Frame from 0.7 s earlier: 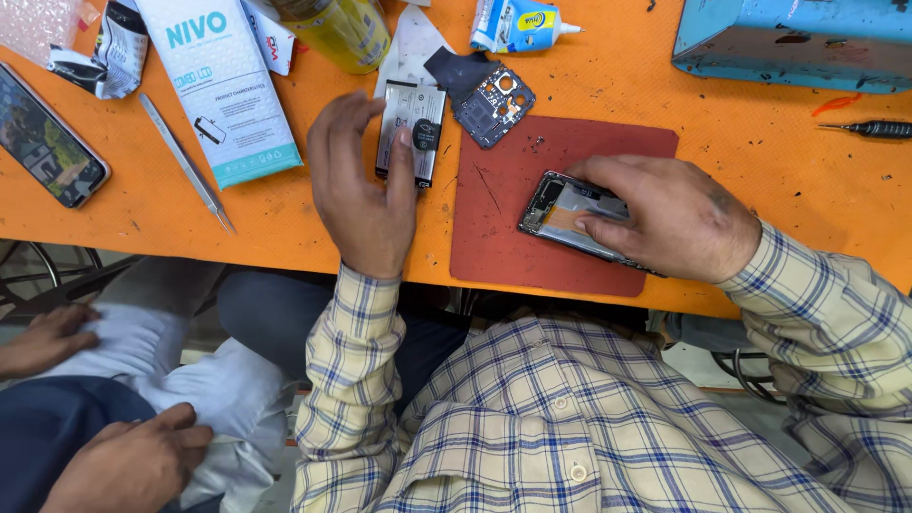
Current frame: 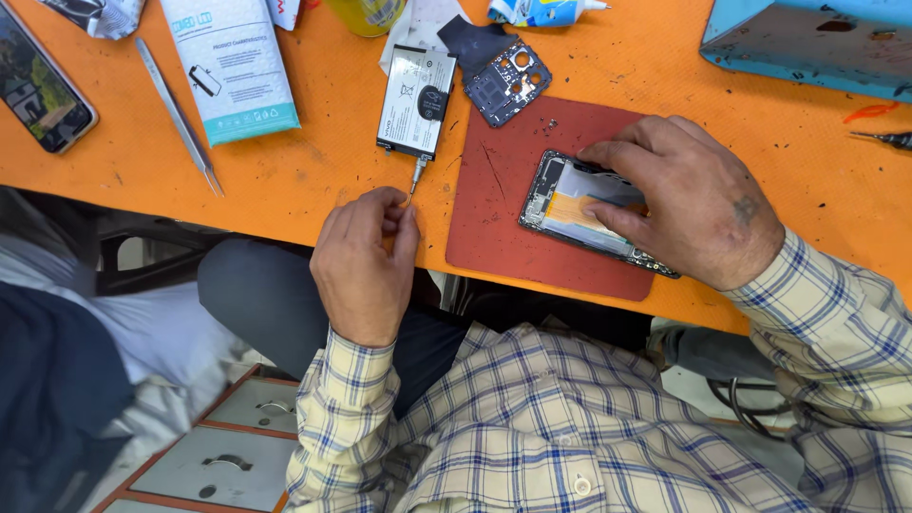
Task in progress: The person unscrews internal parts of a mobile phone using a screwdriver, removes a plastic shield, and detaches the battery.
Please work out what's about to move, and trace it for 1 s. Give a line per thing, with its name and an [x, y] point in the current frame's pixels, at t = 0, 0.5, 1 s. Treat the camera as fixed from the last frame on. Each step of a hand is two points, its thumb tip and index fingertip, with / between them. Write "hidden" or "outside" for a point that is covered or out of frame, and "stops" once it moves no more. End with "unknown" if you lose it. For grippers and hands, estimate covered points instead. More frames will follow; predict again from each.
white and black phone battery: [416, 101] [431, 124] [449, 71]
left hand: [410, 212]/[396, 200] [457, 148]/[420, 128] [406, 104]/[401, 89]

